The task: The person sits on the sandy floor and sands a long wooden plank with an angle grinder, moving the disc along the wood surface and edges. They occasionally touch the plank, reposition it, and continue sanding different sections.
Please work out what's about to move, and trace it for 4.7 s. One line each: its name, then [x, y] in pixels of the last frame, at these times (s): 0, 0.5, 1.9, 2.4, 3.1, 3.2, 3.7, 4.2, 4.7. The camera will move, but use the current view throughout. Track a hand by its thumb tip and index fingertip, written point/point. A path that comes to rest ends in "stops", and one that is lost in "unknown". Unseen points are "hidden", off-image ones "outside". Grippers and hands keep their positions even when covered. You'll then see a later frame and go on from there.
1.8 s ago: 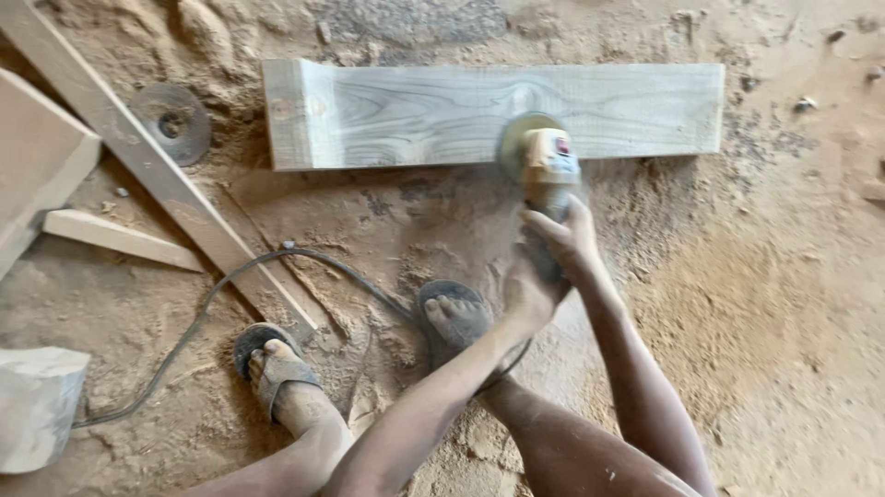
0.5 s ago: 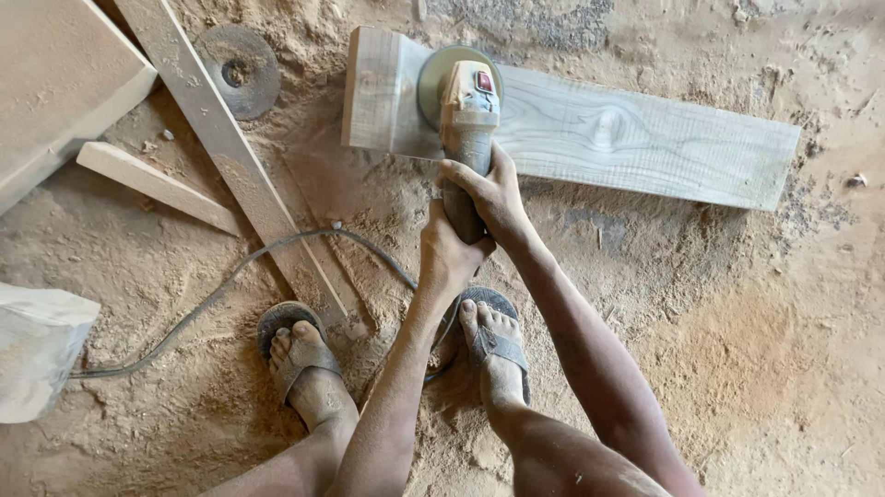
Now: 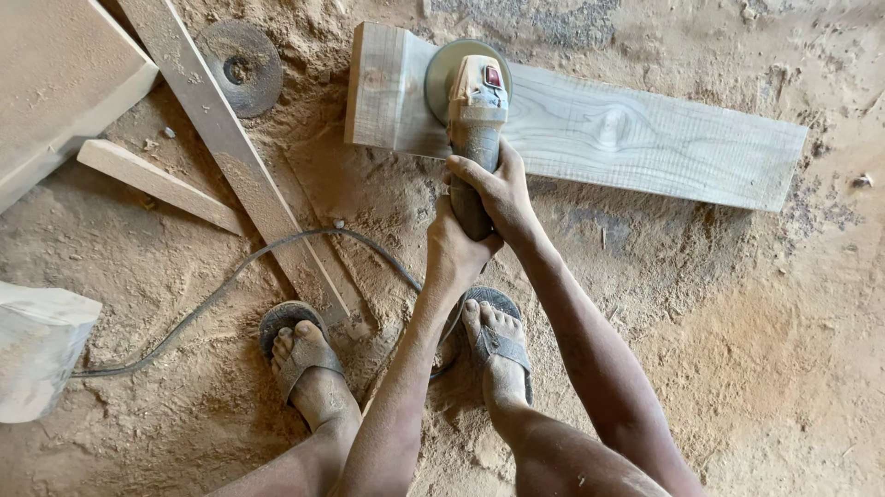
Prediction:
corded angle grinder with sanding disc: [474, 128] [480, 124] [602, 210] [481, 208] [357, 206] [373, 197] [402, 174] [373, 187] [394, 187]
left hand: [505, 233]/[460, 201] [508, 226]/[464, 197] [371, 83]/[348, 34] [499, 316]/[481, 280] [396, 320]/[353, 280] [406, 309]/[364, 276] [417, 283]/[389, 247] [397, 306]/[365, 267] [410, 304]/[394, 270]
right hand: [454, 161]/[460, 144] [459, 155]/[466, 138] [590, 236]/[567, 215] [482, 216]/[457, 206] [351, 259]/[365, 208] [365, 243]/[378, 195] [387, 204]/[398, 175] [360, 225]/[384, 178] [371, 221]/[406, 190]

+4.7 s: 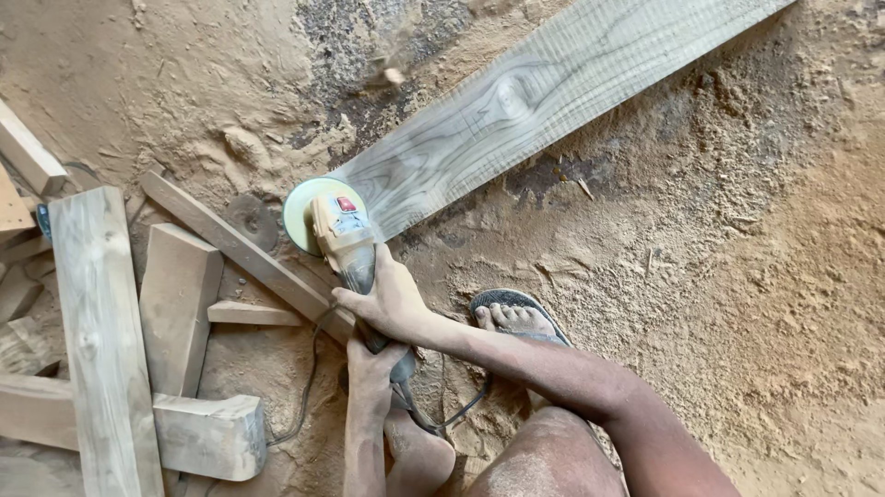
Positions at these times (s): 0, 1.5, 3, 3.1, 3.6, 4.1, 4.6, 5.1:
corded angle grinder with sanding disc: [351, 255] [415, 198] [408, 198] [414, 195] [412, 188] [451, 171] [412, 185] [537, 132]
left hand: [404, 339]/[392, 313] [488, 271]/[459, 239] [483, 267]/[447, 243] [488, 266]/[457, 238] [485, 260]/[444, 239] [512, 258]/[484, 228] [487, 256]/[454, 226] [620, 212]/[571, 190]
right hand: [336, 293]/[369, 249] [407, 237]/[415, 211] [395, 239]/[403, 213] [403, 236]/[413, 210] [399, 227]/[408, 205] [435, 209]/[449, 189] [407, 225]/[417, 195] [525, 170]/[536, 151]

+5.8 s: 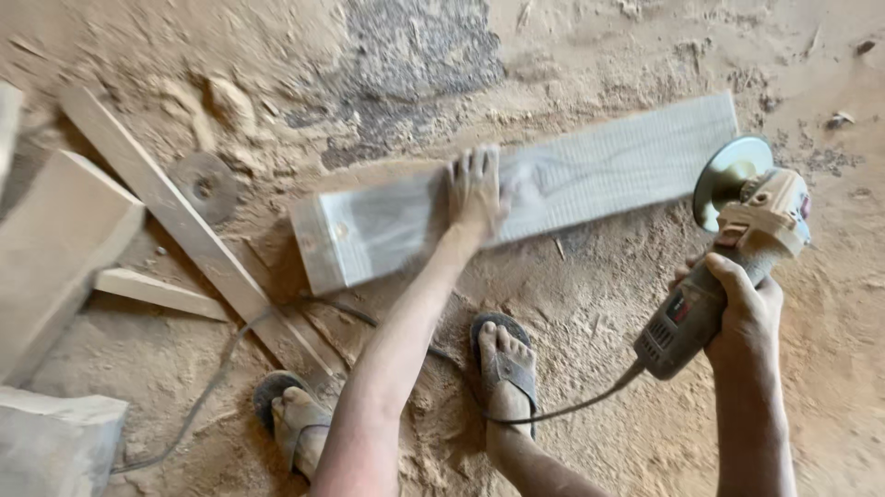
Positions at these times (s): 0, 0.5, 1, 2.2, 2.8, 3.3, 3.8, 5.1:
corded angle grinder with sanding disc: [733, 262] [726, 270] [798, 310] [699, 303] [676, 300] [620, 287] [411, 322] [431, 320]
long pale plank with knot and raised end: [519, 191] [526, 214] [527, 220] [559, 254] [552, 251] [563, 253] [557, 246] [557, 246]
left hand: [524, 172]/[497, 131] [536, 220]/[522, 167] [581, 262]/[604, 169] [391, 275]/[310, 204] [365, 268]/[307, 205] [359, 272]/[311, 204] [444, 408]/[420, 366] [441, 406]/[427, 367]
right hand: [715, 262]/[714, 248] [718, 268]/[712, 251] [790, 311]/[780, 295] [692, 307]/[693, 292] [657, 304]/[659, 286] [604, 300]/[594, 282] [405, 350]/[405, 329] [409, 347]/[412, 326]

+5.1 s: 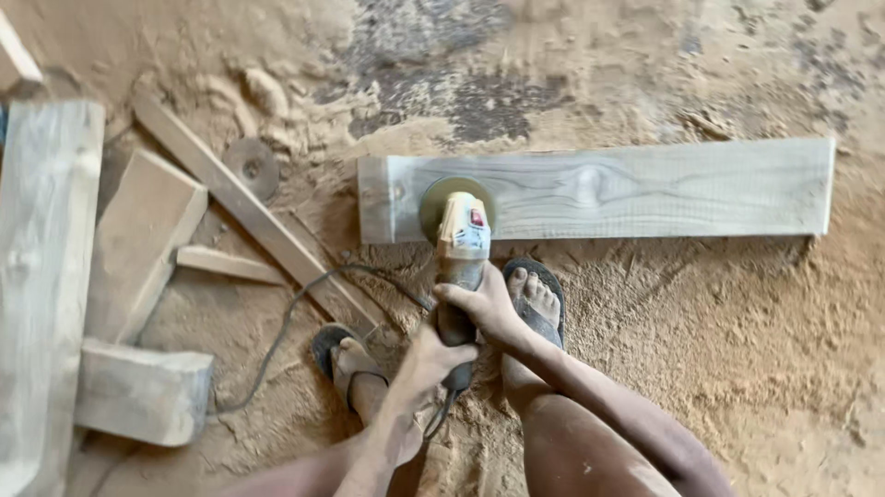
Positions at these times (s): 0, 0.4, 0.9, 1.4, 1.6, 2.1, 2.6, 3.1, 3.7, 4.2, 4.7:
corded angle grinder with sanding disc: [460, 269] [447, 253] [454, 250] [471, 239] [453, 234] [470, 244] [452, 253] [475, 267] [447, 272] [486, 267] [454, 261]
left hand: [476, 348]/[463, 316] [489, 333]/[450, 300] [497, 326]/[463, 296] [510, 323]/[468, 284] [496, 313]/[452, 278] [512, 323]/[485, 290] [505, 324]/[460, 290] [525, 342]/[488, 304] [511, 337]/[466, 303] [534, 345]/[495, 308] [511, 331]/[467, 300]
right hand: [439, 292]/[442, 275] [428, 286]/[434, 270] [434, 278]/[444, 260] [449, 272]/[457, 256] [434, 267]/[439, 254] [447, 271]/[462, 251] [433, 288]/[443, 261] [453, 300]/[469, 273] [432, 311]/[440, 276] [464, 301]/[478, 279] [436, 296]/[445, 268]

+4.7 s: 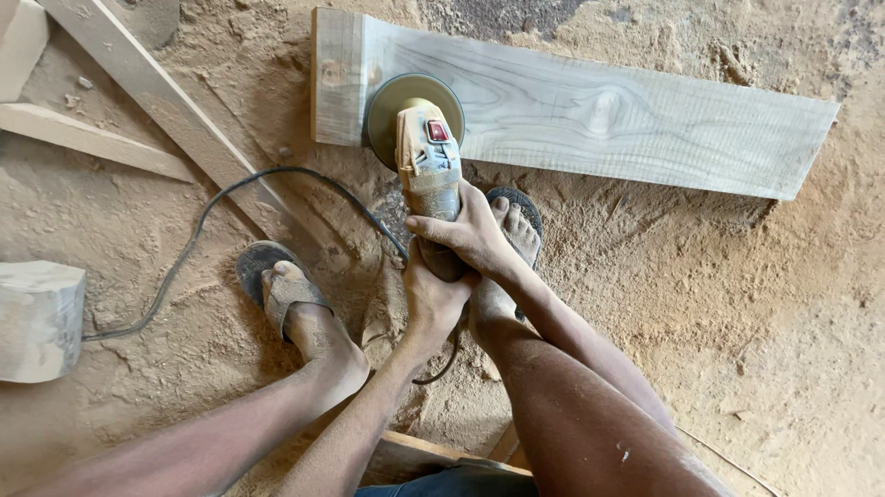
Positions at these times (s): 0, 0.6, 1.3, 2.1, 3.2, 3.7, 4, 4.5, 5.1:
corded angle grinder with sanding disc: [430, 179] [473, 184] [475, 184] [472, 180] [458, 151] [463, 159] [466, 146] [427, 108] [433, 104]
left hand: [484, 268]/[435, 227] [502, 283]/[460, 231] [504, 281]/[464, 226] [506, 274]/[466, 225] [496, 251]/[448, 209] [499, 257]/[463, 215] [499, 244]/[457, 207] [468, 217]/[411, 173] [470, 212]/[427, 166]
right hand: [411, 222]/[419, 188] [442, 221]/[456, 200] [448, 217]/[462, 198] [445, 213]/[461, 190] [437, 193]/[446, 174] [442, 192]/[453, 173] [444, 182]/[454, 164] [406, 150]/[407, 133] [407, 137]/[414, 124]

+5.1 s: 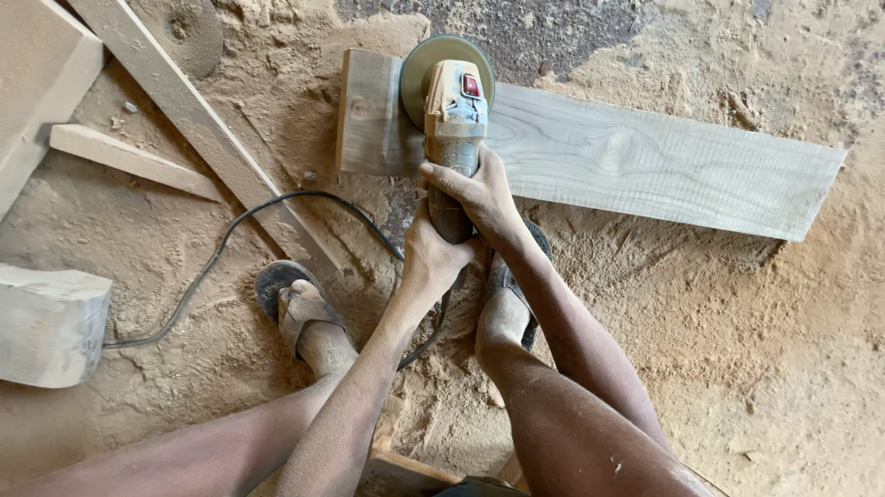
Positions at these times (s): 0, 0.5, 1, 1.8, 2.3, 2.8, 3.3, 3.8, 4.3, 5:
corded angle grinder with sanding disc: [452, 138] [498, 157] [458, 129] [509, 154] [463, 142] [453, 135] [468, 137] [504, 151] [457, 149] [509, 169]
left hand: [483, 241]/[442, 194] [514, 265]/[492, 224] [488, 232]/[440, 189] [525, 254]/[488, 213] [495, 242]/[439, 192] [488, 232]/[439, 190] [501, 237]/[459, 196] [522, 257]/[482, 210] [496, 248]/[448, 211] [523, 273]/[498, 232]
right hand: [427, 169]/[433, 156] [463, 185]/[480, 169] [434, 162]/[439, 151] [477, 180]/[489, 166] [439, 176]/[441, 164] [429, 168]/[435, 158] [440, 164]/[450, 152] [473, 181]/[480, 167] [432, 187]/[439, 169] [472, 195]/[489, 182]

